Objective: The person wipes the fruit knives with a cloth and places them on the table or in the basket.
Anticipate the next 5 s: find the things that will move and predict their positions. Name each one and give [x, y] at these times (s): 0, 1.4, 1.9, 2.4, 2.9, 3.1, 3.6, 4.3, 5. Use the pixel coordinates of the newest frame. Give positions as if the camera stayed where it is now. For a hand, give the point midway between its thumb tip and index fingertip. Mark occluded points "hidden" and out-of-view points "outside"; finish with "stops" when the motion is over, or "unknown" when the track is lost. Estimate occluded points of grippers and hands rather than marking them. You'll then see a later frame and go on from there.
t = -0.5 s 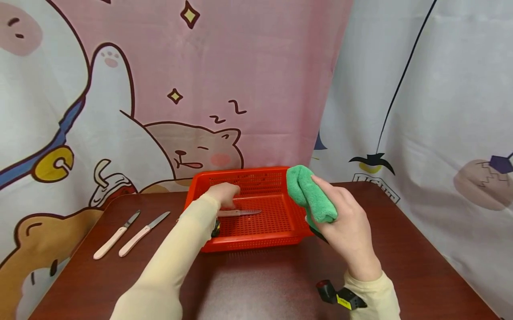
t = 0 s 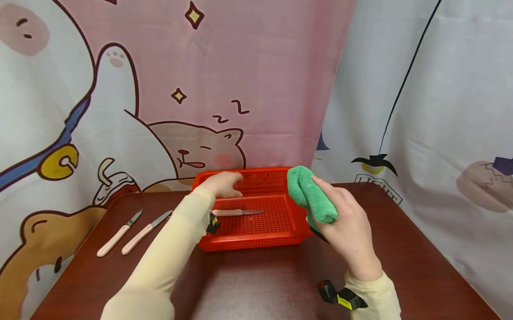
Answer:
green cloth: [311, 195] [308, 196] [305, 198] [302, 199] [300, 200] stops
left hand: [248, 190] [206, 189] [164, 209] [153, 219] [149, 225] [150, 230] [148, 234] stops
right hand: [319, 198] [317, 198] [314, 200] [312, 201] [310, 202] stops

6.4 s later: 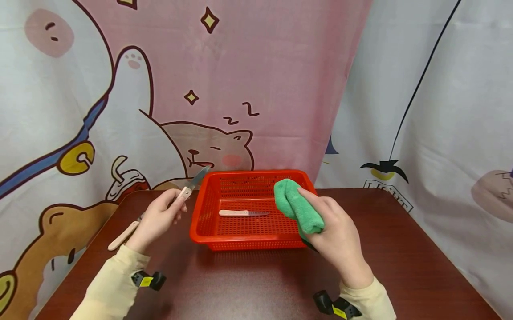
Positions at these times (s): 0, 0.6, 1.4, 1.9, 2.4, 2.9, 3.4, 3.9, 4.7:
green cloth: [298, 206] [286, 209] [269, 219] [269, 219] [269, 220] [272, 219] [286, 208] [308, 198] [313, 198]
fruit knife with a pale handle: [186, 193] [214, 192] [245, 198] [255, 199] [257, 203] [259, 204] [258, 209] [256, 209] [251, 206]
left hand: [191, 200] [219, 202] [251, 210] [259, 212] [258, 216] [261, 218] [262, 219] [260, 218] [256, 214]
right hand: [309, 209] [297, 212] [280, 220] [280, 220] [280, 220] [283, 218] [299, 209] [317, 201] [321, 200]

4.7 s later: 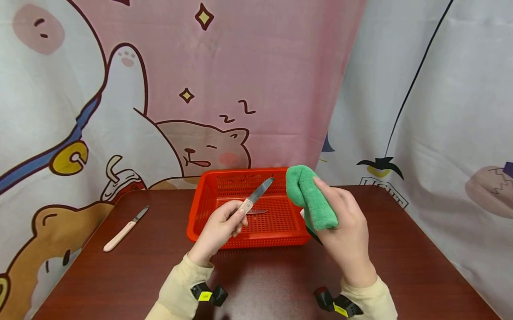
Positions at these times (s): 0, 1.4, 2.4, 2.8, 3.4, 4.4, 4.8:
green cloth: [310, 196] [267, 218] [269, 216] [274, 213] [285, 207] [308, 195] [312, 195]
right hand: [318, 199] [278, 218] [281, 216] [286, 212] [296, 207] [318, 197] [320, 197]

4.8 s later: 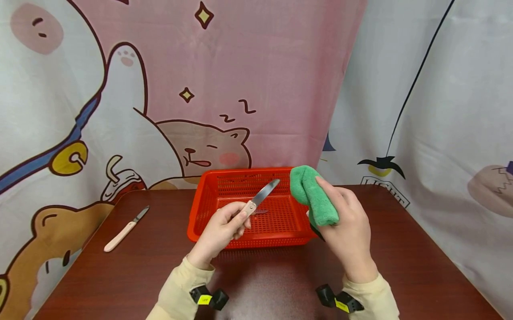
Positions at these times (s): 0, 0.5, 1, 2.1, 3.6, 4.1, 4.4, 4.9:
green cloth: [313, 195] [301, 202] [276, 216] [271, 218] [283, 210] [292, 205] [294, 203] [307, 198]
right hand: [322, 197] [310, 203] [289, 215] [283, 218] [296, 211] [304, 206] [307, 205] [317, 201]

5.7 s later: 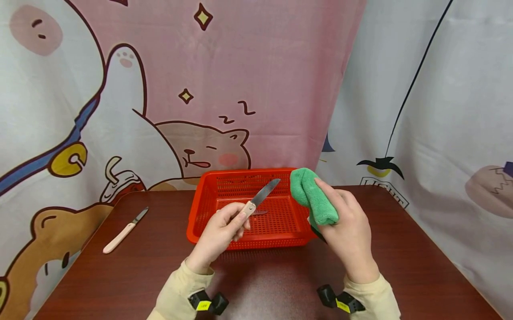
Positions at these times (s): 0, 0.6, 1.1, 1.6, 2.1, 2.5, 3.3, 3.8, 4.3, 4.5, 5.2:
green cloth: [313, 196] [311, 197] [295, 206] [276, 216] [272, 217] [282, 210] [300, 201] [319, 194] [313, 198] [305, 203] [279, 215]
left hand: [257, 216] [251, 209] [248, 209] [249, 209] [251, 210] [253, 208] [252, 207] [248, 206] stops
right hand: [321, 200] [319, 200] [304, 208] [288, 216] [284, 219] [294, 211] [312, 203] [328, 196] [321, 201] [313, 205] [292, 215]

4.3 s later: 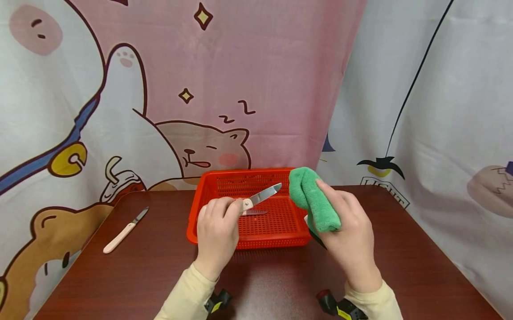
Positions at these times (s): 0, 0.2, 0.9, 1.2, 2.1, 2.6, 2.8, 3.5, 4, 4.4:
green cloth: [313, 198] [305, 203] [279, 215] [273, 218] [271, 219] [277, 215] [282, 213] [292, 206] [298, 203] [314, 196]
right hand: [322, 201] [313, 205] [292, 216] [288, 218] [283, 219] [289, 216] [293, 212] [303, 207] [309, 205] [324, 199]

